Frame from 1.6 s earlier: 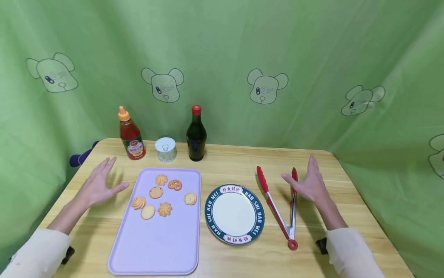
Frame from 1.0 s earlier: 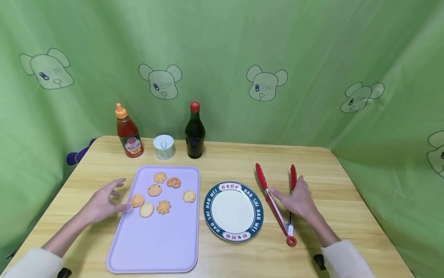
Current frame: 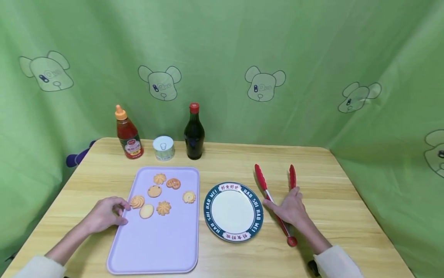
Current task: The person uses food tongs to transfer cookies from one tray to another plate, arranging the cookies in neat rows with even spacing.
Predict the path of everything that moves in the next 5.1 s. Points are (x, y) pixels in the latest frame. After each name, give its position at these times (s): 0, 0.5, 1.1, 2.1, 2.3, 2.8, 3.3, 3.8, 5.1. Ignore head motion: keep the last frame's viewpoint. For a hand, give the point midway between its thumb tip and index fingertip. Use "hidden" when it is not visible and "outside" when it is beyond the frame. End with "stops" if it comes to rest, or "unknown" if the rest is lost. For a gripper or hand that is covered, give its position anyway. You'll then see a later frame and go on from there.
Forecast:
red-tipped metal tongs: (282, 205) (282, 200) (272, 180) (228, 188) (218, 189) (208, 185) (205, 186) (209, 185) (257, 201)
pretzel-shaped cookie: (173, 184) (173, 184) (173, 184) (173, 184) (173, 184) (173, 184) (173, 182) (175, 180) (222, 192)
right hand: (291, 194) (289, 196) (277, 178) (234, 184) (225, 185) (214, 184) (211, 185) (214, 184) (264, 200)

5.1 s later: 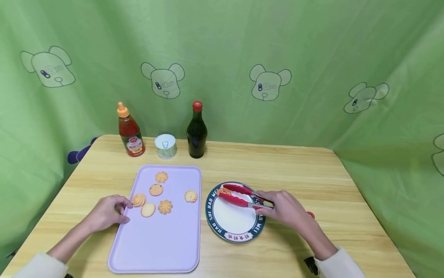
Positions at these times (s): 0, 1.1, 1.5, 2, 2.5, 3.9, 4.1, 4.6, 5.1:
red-tipped metal tongs: (260, 202) (253, 197) (235, 195) (223, 196) (221, 195) (259, 195) (269, 198) (279, 204) (279, 203)
pale round swirl cookie: (191, 196) (191, 196) (191, 196) (191, 196) (190, 195) (224, 188) (232, 188) (242, 195) (242, 197)
right hand: (266, 201) (258, 196) (242, 195) (230, 195) (228, 195) (264, 195) (273, 196) (283, 202) (283, 202)

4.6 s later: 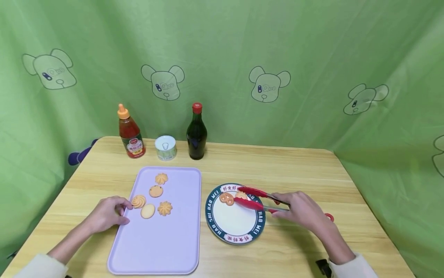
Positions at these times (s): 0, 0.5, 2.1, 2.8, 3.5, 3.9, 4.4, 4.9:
red-tipped metal tongs: (279, 205) (279, 205) (200, 207) (198, 208) (222, 200) (243, 202) (258, 213) (260, 217)
flower-shaped cookie: (164, 208) (164, 208) (164, 208) (165, 207) (186, 194) (205, 195) (219, 206) (220, 213)
right hand: (282, 204) (282, 204) (208, 207) (206, 207) (229, 200) (248, 202) (262, 212) (264, 216)

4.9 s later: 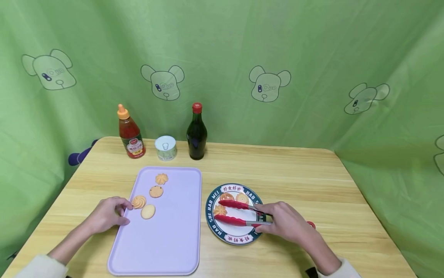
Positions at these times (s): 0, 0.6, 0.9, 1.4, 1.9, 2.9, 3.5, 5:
red-tipped metal tongs: (260, 217) (237, 200) (216, 193) (194, 193) (187, 194) (191, 195) (214, 197) (276, 219)
round cookie with dark specks: (156, 192) (156, 192) (156, 192) (156, 192) (156, 192) (160, 193) (180, 193) (235, 209)
right hand: (264, 216) (244, 200) (224, 193) (203, 193) (194, 195) (198, 196) (220, 198) (279, 216)

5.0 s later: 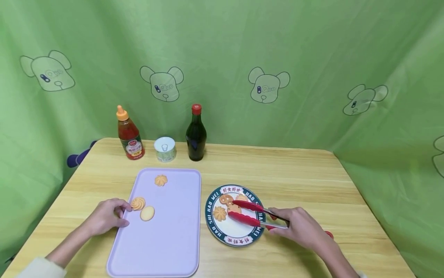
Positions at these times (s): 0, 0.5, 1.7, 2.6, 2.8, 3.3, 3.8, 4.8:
red-tipped metal tongs: (275, 220) (276, 223) (216, 211) (181, 214) (180, 214) (180, 213) (196, 210) (251, 208)
pale oval cookie: (147, 213) (147, 213) (147, 213) (147, 213) (147, 213) (147, 212) (161, 209) (213, 200)
right hand: (278, 217) (279, 221) (222, 209) (190, 214) (188, 214) (189, 215) (203, 211) (255, 208)

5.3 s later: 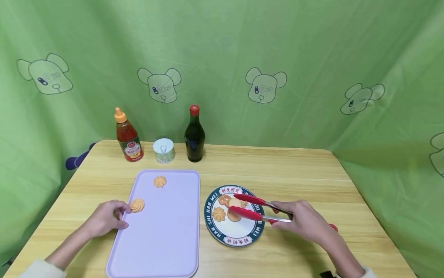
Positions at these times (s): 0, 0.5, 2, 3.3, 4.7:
red-tipped metal tongs: (278, 214) (290, 219) (291, 215) (208, 187) (188, 188)
pale oval cookie: (235, 204) (246, 209) (248, 215) hidden hidden
right hand: (281, 212) (292, 217) (292, 212) (215, 190) (196, 190)

